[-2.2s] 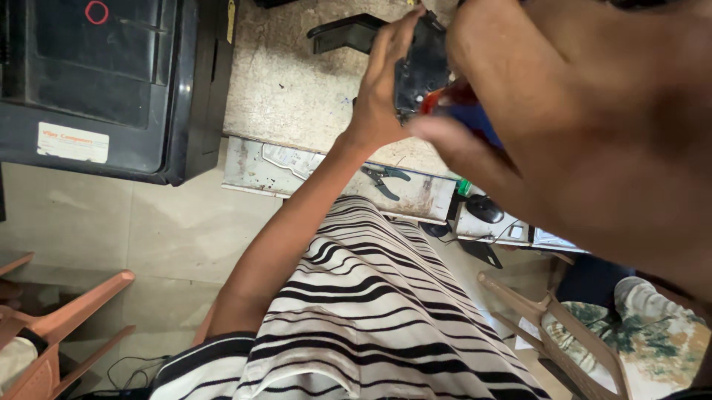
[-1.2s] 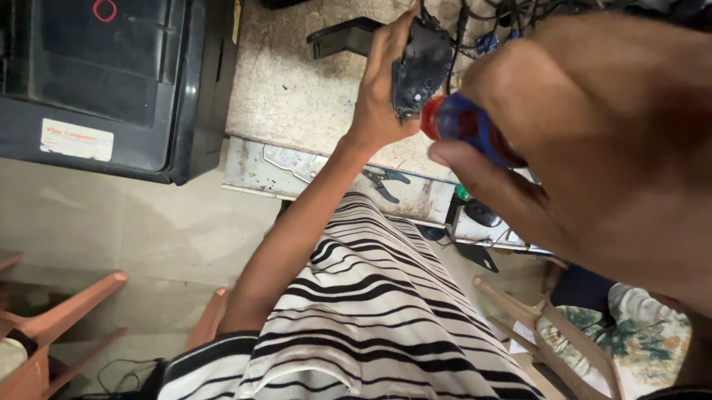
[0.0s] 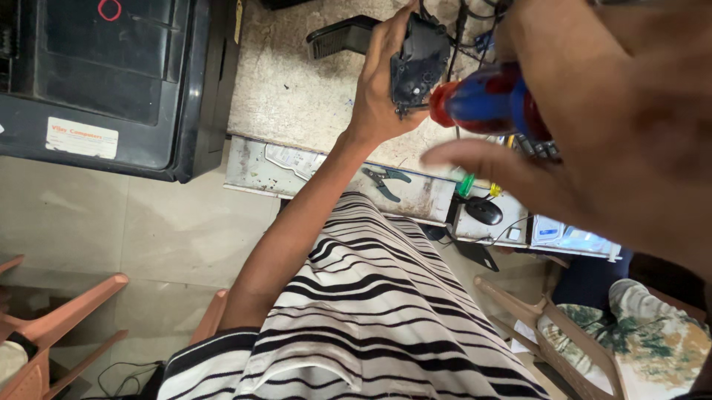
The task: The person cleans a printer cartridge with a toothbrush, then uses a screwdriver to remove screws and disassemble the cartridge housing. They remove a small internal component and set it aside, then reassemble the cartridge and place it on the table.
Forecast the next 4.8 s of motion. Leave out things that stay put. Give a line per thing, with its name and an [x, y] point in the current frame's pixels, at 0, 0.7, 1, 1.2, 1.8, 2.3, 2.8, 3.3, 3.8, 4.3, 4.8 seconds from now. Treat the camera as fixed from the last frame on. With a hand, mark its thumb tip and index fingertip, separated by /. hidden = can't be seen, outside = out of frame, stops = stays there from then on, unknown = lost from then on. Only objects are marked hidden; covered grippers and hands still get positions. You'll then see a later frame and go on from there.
red and blue screwdriver: [478, 102] [479, 94] [471, 105] [476, 103] [483, 93] [477, 102] [480, 85] [488, 116] [487, 105] [476, 119] [483, 114]
left hand: [449, 98]/[408, 15] [450, 100]/[408, 12] [446, 96]/[406, 11] [440, 100]/[401, 16] [430, 103]/[395, 25] [427, 103]/[398, 20] [438, 103]/[417, 28] [437, 99]/[400, 12] stops
right hand: [476, 177]/[513, 76] [454, 134]/[484, 58] [464, 146]/[462, 61] [460, 169]/[495, 74] [455, 158]/[489, 49] [429, 161]/[450, 45] [485, 133]/[485, 43] [465, 154]/[472, 70] [461, 135]/[465, 52] [475, 136]/[477, 76] [501, 144]/[495, 88]

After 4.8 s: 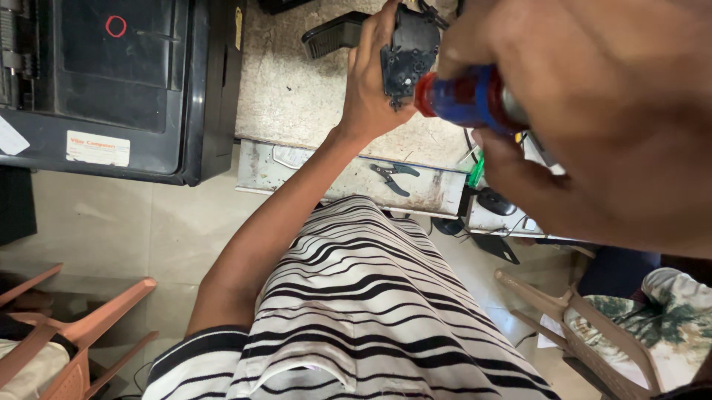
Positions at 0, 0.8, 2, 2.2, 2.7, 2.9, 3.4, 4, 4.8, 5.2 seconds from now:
black toner cartridge with green drum: [400, 58] [399, 57] [398, 59] [399, 57] [399, 58] [395, 60] [367, 49] [402, 49] [437, 127] [437, 134]
red and blue screwdriver: [462, 98] [457, 112] [456, 108] [462, 105] [561, 68] [673, 43] [556, 129] [503, 127] [490, 111] [490, 111]
small black screw: hidden hidden hidden hidden [394, 91] [338, 80] hidden hidden hidden hidden
left hand: [434, 91]/[389, 6] [439, 90]/[389, 6] [405, 107]/[399, 99] [404, 107]/[399, 98] [400, 100]/[390, 92] [339, 89]/[335, 80] [398, 114]/[333, 36] [414, 83]/[394, 42] [441, 171]/[454, 134] [351, 64]/[362, 52]
right hand: [484, 127]/[470, 70] [467, 148]/[430, 62] [458, 165]/[464, 79] [470, 141]/[489, 79] [478, 132]/[500, 65] [526, 98]/[573, 37] [581, 138]/[594, 138] [498, 138]/[516, 137] [482, 157]/[508, 127] [485, 172]/[507, 136]

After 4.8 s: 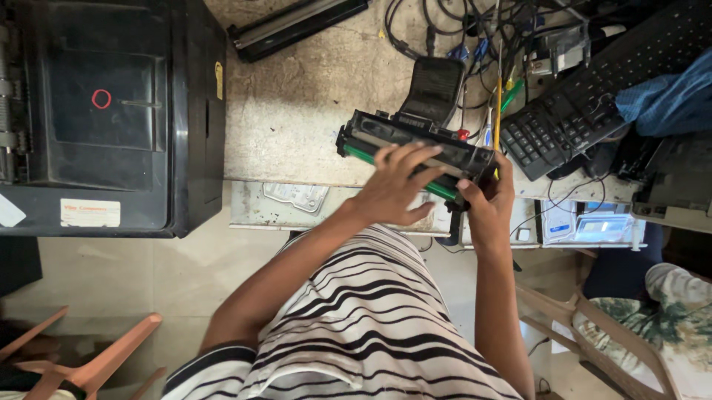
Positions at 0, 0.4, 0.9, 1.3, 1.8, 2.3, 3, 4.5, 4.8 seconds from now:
black toner cartridge with green drum: [416, 156] [417, 162] [421, 166] [406, 158] [386, 156] [384, 157] [381, 156] [373, 157] [364, 152]
black cartridge end cap: hidden hidden hidden hidden hidden hidden [452, 189] [495, 201] [488, 198]
left hand: [424, 198]/[432, 162] [330, 101]/[340, 89] [288, 106]/[287, 81] [409, 201]/[429, 132] [413, 204]/[441, 151] [412, 201]/[438, 152] [412, 198]/[435, 148] [403, 201]/[423, 147] [390, 193]/[402, 132]
right hand: [461, 182]/[483, 151] [465, 196]/[484, 159] [479, 203]/[492, 167] [455, 202]/[477, 161] [438, 204]/[461, 168] [438, 203]/[461, 167] [442, 201]/[464, 166] [521, 209]/[498, 165] [522, 210]/[493, 159]

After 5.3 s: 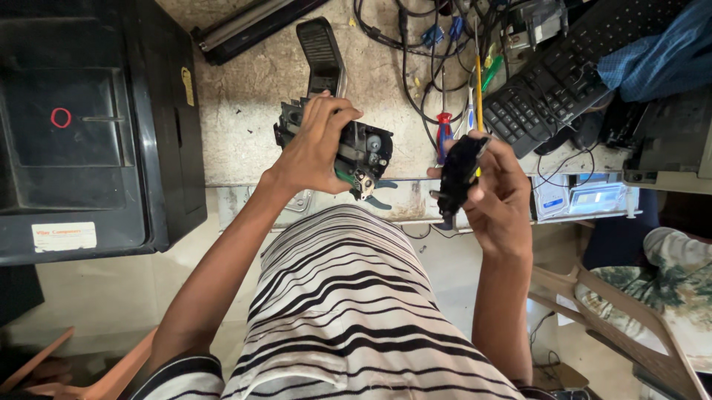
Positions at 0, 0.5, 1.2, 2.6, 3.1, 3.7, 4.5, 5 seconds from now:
black toner cartridge with green drum: [335, 142] [335, 143] [332, 142] [330, 142] [330, 142] [354, 134] [337, 129] [338, 136]
black cartridge end cap: [461, 176] [462, 165] [423, 153] [398, 108] [398, 109] [395, 105] [391, 98] [391, 98]
left hand: [350, 179]/[356, 114] [351, 180]/[354, 115] [347, 177]/[350, 114] [347, 177]/[344, 113] [347, 177]/[344, 112] [396, 164]/[400, 98] [388, 148]/[403, 94] [389, 167]/[403, 113]
right hand: [474, 188]/[475, 135] [464, 165]/[484, 140] [425, 163]/[424, 142] [397, 114]/[409, 101] [398, 118]/[408, 106] [424, 126]/[419, 110] [405, 151]/[413, 138] [418, 163]/[414, 158]

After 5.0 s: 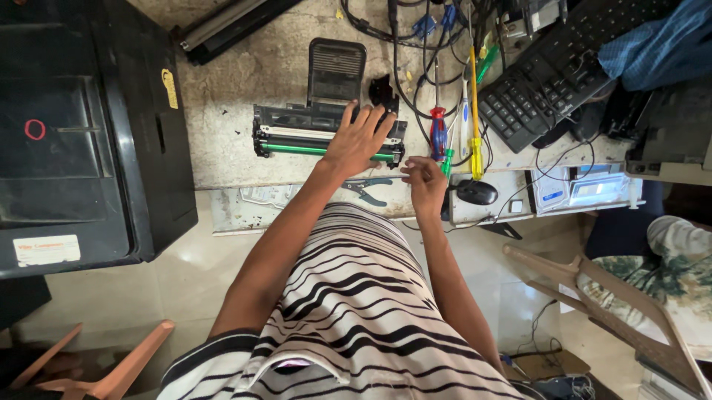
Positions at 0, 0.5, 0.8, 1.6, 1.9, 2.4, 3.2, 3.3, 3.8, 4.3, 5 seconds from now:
black toner cartridge with green drum: [328, 134] [330, 133] [331, 134] [325, 139] [317, 139] [313, 189] [326, 180] [325, 176] [306, 139] [325, 118] [303, 159]
left hand: [382, 164]/[395, 109] [384, 169]/[393, 106] [298, 102]/[262, 62] [268, 140]/[266, 123] [252, 146]/[247, 132] [266, 158]/[257, 139] [251, 161]/[235, 121] [237, 160]/[240, 126] [190, 96]/[200, 75] [310, 115]/[240, 25] [228, 175]/[211, 163]
right hand: [412, 160]/[407, 154] [401, 164]/[400, 154] [392, 156]/[394, 148] [396, 147]/[395, 147] [387, 150]/[398, 126] [347, 244]/[372, 181] [381, 213]/[416, 158] [393, 201]/[425, 146] [439, 111]/[408, 115] [399, 107]/[379, 100] [384, 99]/[365, 98]

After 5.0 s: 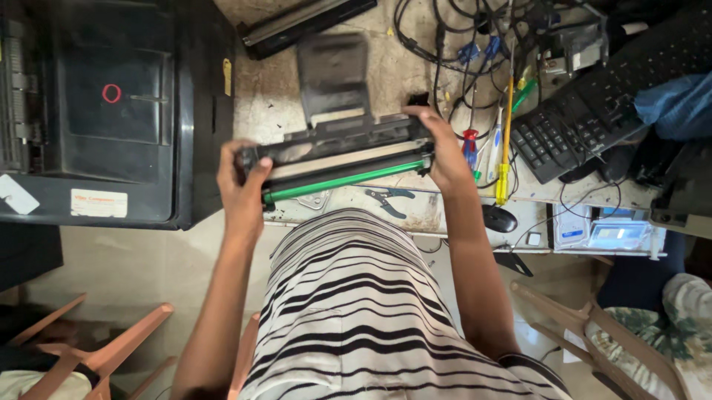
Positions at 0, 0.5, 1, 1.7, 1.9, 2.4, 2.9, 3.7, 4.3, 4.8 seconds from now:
black toner cartridge with green drum: [339, 158] [314, 163] [307, 146] [336, 130] [350, 134] [353, 138] [354, 133] [361, 136] [370, 159] [373, 139]
left hand: [270, 161]/[256, 148] [263, 192]/[245, 187] [269, 181]/[248, 182] [318, 201]/[298, 181] [320, 205]/[312, 187] [327, 178]/[284, 136] [352, 198]/[375, 165] [404, 212]/[428, 202] [394, 217]/[422, 205] [400, 133]/[355, 62]
right hand: [424, 113]/[405, 110] [378, 76]/[352, 94] [367, 145]/[351, 149] [348, 127]/[333, 134] [359, 122]/[346, 132] [366, 126]/[350, 142] [374, 131]/[357, 138] [399, 140]/[389, 153] [392, 152]/[387, 168] [364, 168]/[368, 146]

